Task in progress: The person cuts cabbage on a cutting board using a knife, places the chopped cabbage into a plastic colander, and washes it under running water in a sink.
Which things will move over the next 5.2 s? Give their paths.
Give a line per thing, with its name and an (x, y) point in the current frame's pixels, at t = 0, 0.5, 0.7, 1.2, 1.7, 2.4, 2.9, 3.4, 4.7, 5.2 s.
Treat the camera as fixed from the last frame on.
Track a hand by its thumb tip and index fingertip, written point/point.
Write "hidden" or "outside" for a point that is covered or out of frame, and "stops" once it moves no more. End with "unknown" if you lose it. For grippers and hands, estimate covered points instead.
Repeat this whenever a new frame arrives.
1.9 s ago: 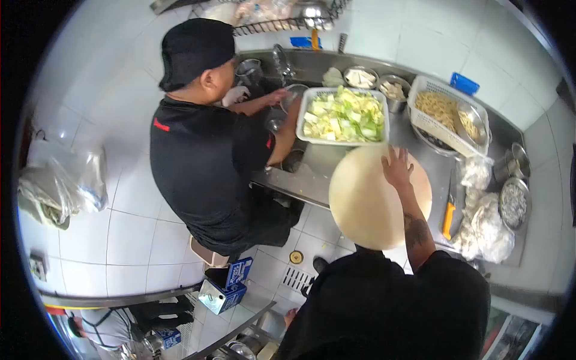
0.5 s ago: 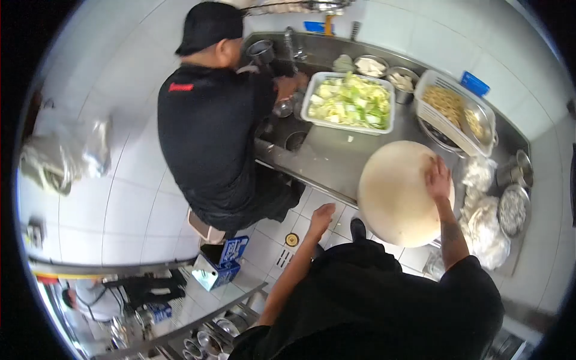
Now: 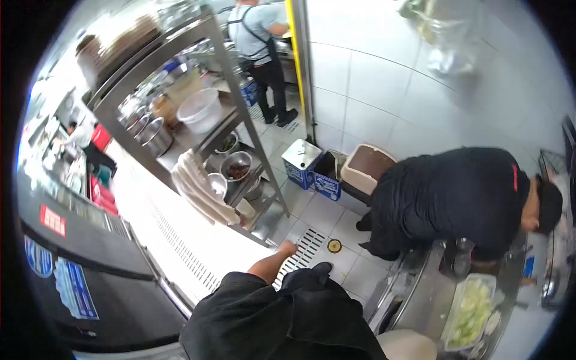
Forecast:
left hand: (298, 246)/(293, 250) (267, 260)/(267, 262) (278, 256)/(278, 258) (279, 290)/(279, 289) (266, 302)/(266, 298) (282, 294)/(282, 293) unknown
right hand: (437, 356)/(447, 354) outside stops

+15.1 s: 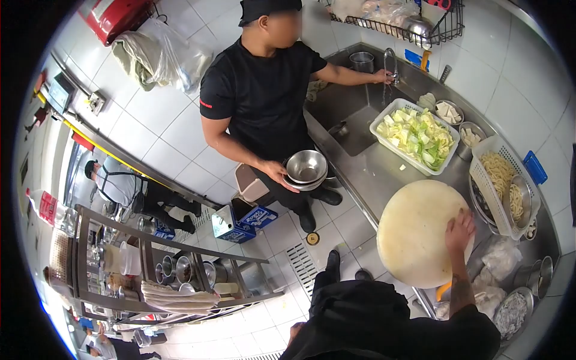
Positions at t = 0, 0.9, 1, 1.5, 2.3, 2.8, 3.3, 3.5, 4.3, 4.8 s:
left hand: (304, 321)/(307, 322) (307, 321)/(308, 321) (305, 321)/(307, 321) (309, 324)/(310, 322) (303, 251)/(301, 248) (343, 184)/(347, 185) (332, 144)/(334, 145) (321, 125)/(323, 126) (313, 123)/(316, 120) (314, 124)/(316, 121)

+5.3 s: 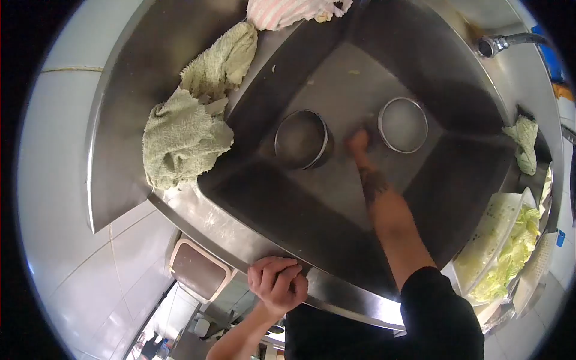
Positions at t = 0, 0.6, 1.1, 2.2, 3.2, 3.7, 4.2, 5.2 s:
brown trash bin lid: (198, 269) (198, 269) (190, 277) (183, 282) stops
left hand: (293, 272)/(298, 268) (283, 291)/(287, 293) (212, 323)/(210, 321) (248, 266)/(245, 240) (246, 262)/(246, 242) (151, 324)/(146, 319) (201, 265)/(194, 254) (224, 240)/(226, 213)
right hand: (346, 141)/(356, 134) (359, 150)/(356, 147) (199, 269)/(198, 267) (353, 143)/(355, 137) (363, 140)/(359, 137) (183, 297)/(183, 295) (307, 191)/(310, 179) (316, 106)/(313, 95)

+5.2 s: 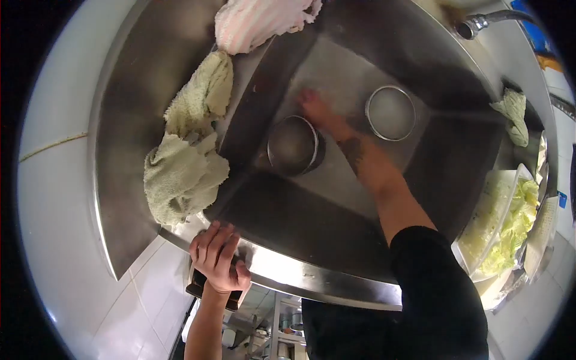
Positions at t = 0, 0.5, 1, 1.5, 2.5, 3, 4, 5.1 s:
small steel bowl: (391, 113) (391, 113) (391, 113) (391, 113) (389, 108) (402, 117) (300, 160) (302, 147)
stack of steel bowls: (295, 146) (295, 146) (295, 146) (295, 146) (295, 146) (295, 146) (295, 167) (301, 150)
left hand: (239, 261)/(236, 236) (238, 261)/(236, 237) (234, 268)/(231, 244) (213, 317)/(197, 315) (259, 328)/(256, 323) (255, 309)/(259, 305) (234, 295)/(236, 290) (236, 295)/(240, 290)
right hand: (302, 108)/(297, 98) (344, 134)/(342, 126) (351, 126)/(349, 116) (319, 201)/(319, 190) (383, 130)/(386, 128) (420, 135)/(425, 127) (314, 159)/(316, 133) (317, 144)/(328, 126)

